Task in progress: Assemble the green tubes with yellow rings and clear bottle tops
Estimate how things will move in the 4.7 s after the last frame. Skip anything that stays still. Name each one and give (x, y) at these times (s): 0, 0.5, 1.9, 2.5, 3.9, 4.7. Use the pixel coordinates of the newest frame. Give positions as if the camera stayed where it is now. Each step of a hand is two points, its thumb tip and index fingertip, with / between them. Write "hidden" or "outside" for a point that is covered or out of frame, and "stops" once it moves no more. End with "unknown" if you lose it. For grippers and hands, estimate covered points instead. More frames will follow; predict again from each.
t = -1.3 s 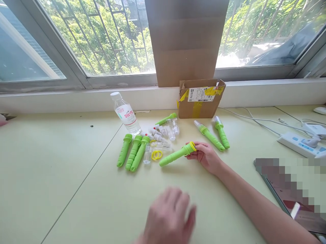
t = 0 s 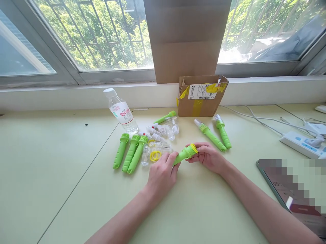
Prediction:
right hand: (196, 150)/(187, 146) (194, 147)/(186, 145) (194, 144)/(189, 146) (195, 144)/(188, 142) (194, 144)/(185, 142) (195, 148)/(184, 141)

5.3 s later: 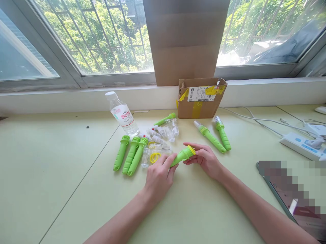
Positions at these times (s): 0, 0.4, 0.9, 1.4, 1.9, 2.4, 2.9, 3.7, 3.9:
right hand: (195, 153)/(184, 145) (194, 153)/(183, 144) (193, 153)/(184, 145) (193, 152)/(185, 148) (193, 152)/(186, 152) (192, 150)/(185, 150) (193, 151)/(183, 149) (193, 152)/(184, 147) (193, 151)/(188, 137)

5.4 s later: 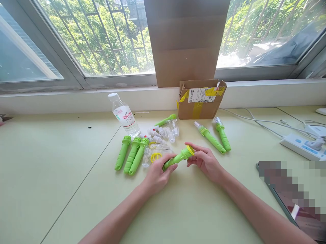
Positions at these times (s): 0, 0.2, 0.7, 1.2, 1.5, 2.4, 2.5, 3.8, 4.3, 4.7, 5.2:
left hand: (176, 165)/(179, 159) (177, 166)/(180, 161) (178, 165)/(180, 162) (178, 165)/(182, 162) (178, 165)/(181, 162) (181, 168)/(178, 163) (182, 168)/(175, 165) (178, 163)/(175, 168) (178, 162)/(176, 169) (178, 163)/(176, 162) (178, 162)/(174, 172)
right hand: (194, 154)/(185, 144) (194, 154)/(185, 145) (194, 154)/(183, 147) (194, 153)/(184, 147) (193, 154)/(184, 148) stops

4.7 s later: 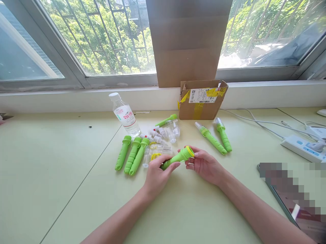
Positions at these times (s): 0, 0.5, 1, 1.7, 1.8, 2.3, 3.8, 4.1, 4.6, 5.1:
left hand: (179, 163)/(176, 162) (179, 162)/(175, 173) (180, 162)/(177, 172) (181, 164)/(179, 165) (181, 164)/(179, 166) (181, 164)/(179, 170) (183, 166)/(178, 168) (183, 166)/(177, 169) (181, 166)/(178, 171) (185, 168)/(180, 166)

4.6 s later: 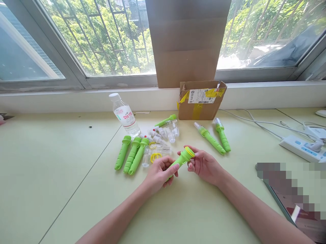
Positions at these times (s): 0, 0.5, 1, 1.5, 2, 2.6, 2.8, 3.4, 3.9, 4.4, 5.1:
left hand: (180, 165)/(177, 170) (184, 167)/(179, 165) (182, 166)/(179, 166) (181, 165)/(179, 168) (179, 165)/(179, 170) (181, 166)/(178, 166) (181, 166)/(178, 165) (181, 166)/(180, 168) (184, 169)/(178, 167) stops

